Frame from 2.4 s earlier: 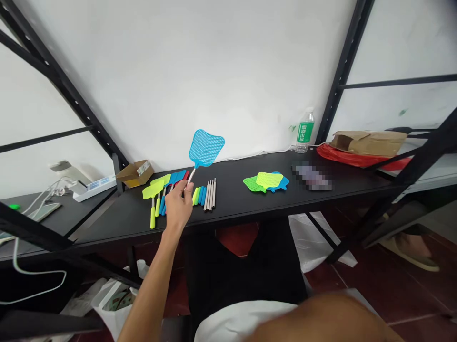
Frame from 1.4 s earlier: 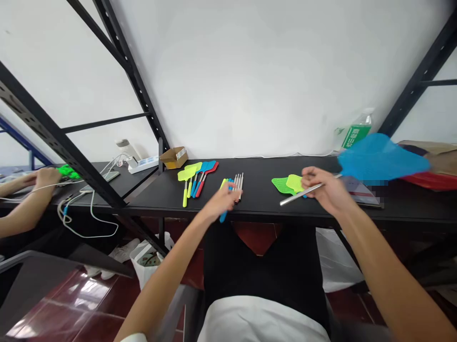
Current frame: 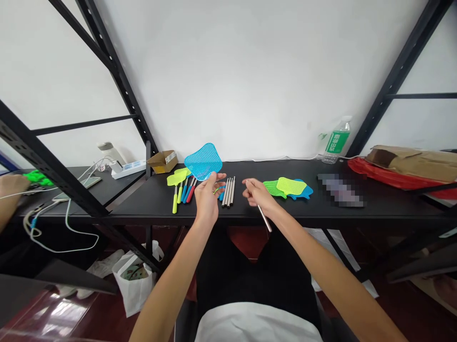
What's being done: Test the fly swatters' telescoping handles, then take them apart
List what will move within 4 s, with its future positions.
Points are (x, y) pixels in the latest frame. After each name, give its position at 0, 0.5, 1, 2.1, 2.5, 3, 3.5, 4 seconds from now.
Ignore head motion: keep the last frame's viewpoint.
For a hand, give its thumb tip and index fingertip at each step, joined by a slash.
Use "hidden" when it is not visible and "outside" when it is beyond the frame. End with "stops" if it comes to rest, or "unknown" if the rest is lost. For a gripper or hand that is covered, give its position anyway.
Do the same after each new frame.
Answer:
blue fly swatter head: (204, 161) (212, 165) (231, 173) (283, 169) (279, 171) (292, 176) (292, 183) (292, 183)
metal telescoping rod: (261, 211) (250, 200) hidden (235, 193) stops
red handle grip: (191, 194) (191, 194) (191, 194) (191, 194) (191, 194) (191, 194) (191, 194) (190, 183)
left hand: (215, 172)/(220, 175) (224, 174)/(229, 180) (240, 181)/(245, 189) (240, 196)/(242, 187) (238, 195)/(240, 189) (189, 192)/(187, 190) (193, 194)/(187, 197) (184, 185)/(183, 195)
right hand: (244, 182)/(243, 185) (245, 178)/(241, 176) (255, 170)/(245, 172) (295, 180)/(295, 182) (293, 182)/(294, 183) (305, 184)/(301, 187) (303, 187)/(300, 189) (307, 185)/(302, 186)

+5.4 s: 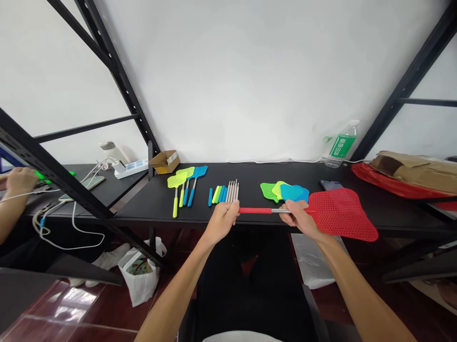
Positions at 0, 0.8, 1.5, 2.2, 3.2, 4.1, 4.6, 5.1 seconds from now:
red fly swatter head: (341, 214) (336, 217) (291, 194) (257, 176) (270, 172) (277, 185) stops
red handle grip: (253, 211) (257, 221) (206, 246) (207, 197) stops
metal telescoping rod: (284, 211) (283, 219) (368, 230) (279, 234) (294, 223) (253, 199) (238, 196) (238, 196)
blue fly swatter head: (201, 171) (201, 171) (201, 171) (201, 171) (201, 171) (201, 171) (200, 169) (350, 193)
blue handle grip: (191, 198) (191, 198) (191, 198) (191, 198) (191, 198) (191, 198) (194, 190) (280, 225)
metal telescoping rod: (195, 183) (195, 183) (195, 183) (195, 183) (195, 183) (195, 183) (197, 180) (307, 212)
left hand: (238, 200)/(230, 220) (256, 218)/(248, 231) (210, 236)/(205, 256) (234, 200)/(237, 198) (273, 178)/(274, 188) (188, 200)/(184, 201) (191, 195)/(190, 202) (275, 235)/(265, 236)
right hand: (284, 199)/(291, 223) (269, 212)/(278, 237) (358, 219)/(356, 252) (268, 198)/(266, 210) (287, 187)/(283, 190) (248, 184)/(250, 173) (246, 190)/(245, 183) (306, 187)/(306, 193)

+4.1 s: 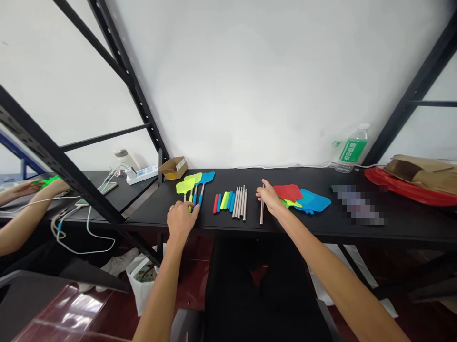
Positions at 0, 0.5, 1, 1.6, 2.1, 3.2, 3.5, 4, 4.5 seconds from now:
metal telescoping rod: (262, 206) (247, 203) (247, 203) (247, 203) (247, 203) hidden hidden hidden hidden
blue fly swatter head: (207, 178) (205, 176) (366, 202) (358, 173) (296, 197) (313, 198) stops
blue handle grip: (200, 200) (201, 197) (292, 235) (210, 202) (214, 204) stops
metal telescoping rod: (203, 189) (203, 187) (319, 222) (319, 218) (273, 223) (256, 208) (258, 199) stops
blue handle grip: (195, 199) (195, 199) (195, 199) (195, 199) (195, 199) (195, 199) (195, 199) (201, 198) (209, 197)
metal telescoping rod: (197, 190) (197, 190) (197, 190) (197, 190) (197, 190) (197, 190) (197, 190) (202, 190) (208, 190)
left hand: (197, 206)/(193, 208) (201, 201)/(199, 208) (289, 245)/(278, 245) (209, 205)/(206, 209) (274, 222)/(277, 225) (262, 197)/(263, 195) (260, 199)/(259, 185) (214, 196)/(210, 189) (208, 201)/(208, 194)
right hand: (257, 191)/(259, 179) (255, 197)/(254, 189) (320, 193)/(320, 200) (330, 187)/(327, 191) (277, 209)/(257, 206) (316, 196)/(329, 189) (314, 199)/(322, 194) (315, 197)/(318, 193) (299, 198)/(296, 197)

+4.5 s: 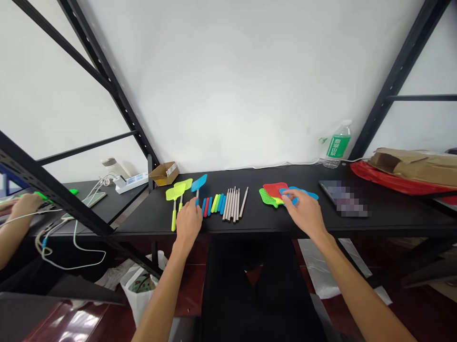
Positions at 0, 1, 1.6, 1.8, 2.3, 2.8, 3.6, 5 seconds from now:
blue fly swatter head: (199, 182) (337, 192) (336, 209) (325, 210) (375, 209) (314, 196) (261, 184) (273, 190)
blue handle grip: (197, 201) (270, 224) (255, 216) (254, 219) (264, 238) (225, 286) (199, 205) (199, 205)
metal telescoping rod: (198, 194) (297, 211) (288, 213) (284, 216) (303, 227) (371, 221) (296, 244) (293, 228)
left hand: (197, 206)/(198, 198) (259, 225)/(246, 243) (250, 220)/(248, 223) (251, 224)/(247, 224) (258, 242)/(237, 251) (214, 269)/(203, 305) (229, 206)/(233, 204) (225, 202)/(223, 208)
right hand: (285, 197)/(283, 196) (278, 209)/(266, 208) (273, 202)/(281, 227) (268, 207)/(285, 233) (278, 219)/(298, 249) (375, 210)/(381, 254) (273, 203)/(278, 217) (274, 191)/(272, 193)

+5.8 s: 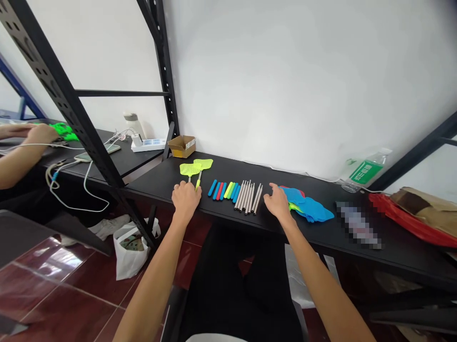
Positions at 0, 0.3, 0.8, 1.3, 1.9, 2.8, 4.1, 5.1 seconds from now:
lime fly swatter head: (203, 164) (224, 145) (367, 224) (398, 242) (323, 184) (234, 166) (296, 192) (293, 186)
lime handle grip: (198, 184) (219, 176) (284, 215) (271, 217) (214, 184) (225, 186) stops
metal telescoping rod: (200, 176) (223, 162) (328, 217) (329, 223) (336, 239) (292, 218) (302, 197) (302, 197)
lime fly swatter head: (189, 169) (189, 169) (189, 169) (189, 169) (189, 169) (189, 169) (189, 169) (204, 158)
lime handle grip: (195, 192) (195, 192) (195, 192) (195, 192) (195, 192) (195, 192) (195, 192) (204, 179)
metal telescoping rod: (189, 179) (189, 179) (189, 179) (189, 179) (189, 179) (189, 179) (189, 179) (202, 171)
left hand: (199, 187)/(195, 191) (221, 180)/(218, 188) (281, 220)/(274, 218) (260, 209)/(249, 226) (216, 186)/(212, 185) (250, 178)/(251, 190) (278, 226)/(268, 235) (204, 184)/(200, 191)
right hand: (269, 195)/(270, 184) (282, 205)/(279, 197) (306, 205)/(300, 226) (317, 215)/(309, 235) (313, 202)/(307, 207) (275, 187)/(271, 191) (303, 202)/(302, 215) (311, 207)/(301, 216)

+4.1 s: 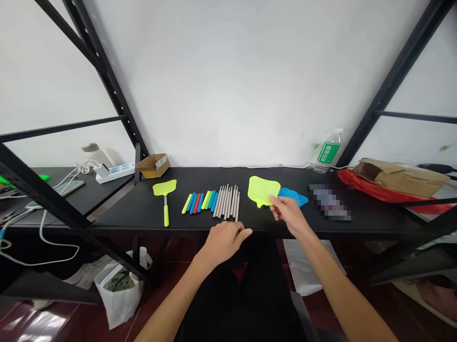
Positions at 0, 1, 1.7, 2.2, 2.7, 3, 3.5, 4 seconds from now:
lime fly swatter head: (164, 188) (176, 176) (323, 206) (321, 210) (336, 218) (369, 240) (345, 188) (254, 190)
lime handle grip: (166, 216) (171, 200) (251, 222) (249, 222) (250, 218) (245, 218) (180, 190) (186, 203)
metal telescoping rod: (166, 200) (173, 190) (281, 214) (280, 216) (285, 218) (285, 226) (281, 223) (286, 245)
left hand: (251, 229)/(245, 240) (174, 205)/(172, 212) (249, 233)/(242, 228) (241, 227)/(228, 237) (235, 211)/(219, 235) (233, 207)/(215, 232) (171, 196)/(174, 204) (187, 203)/(186, 203)
right hand: (269, 199)/(273, 211) (275, 203)/(271, 212) (267, 202)/(266, 218) (266, 209)/(255, 204) (272, 208)/(258, 200) (272, 214)/(255, 209) (286, 207)/(278, 205) (264, 207)/(265, 221)

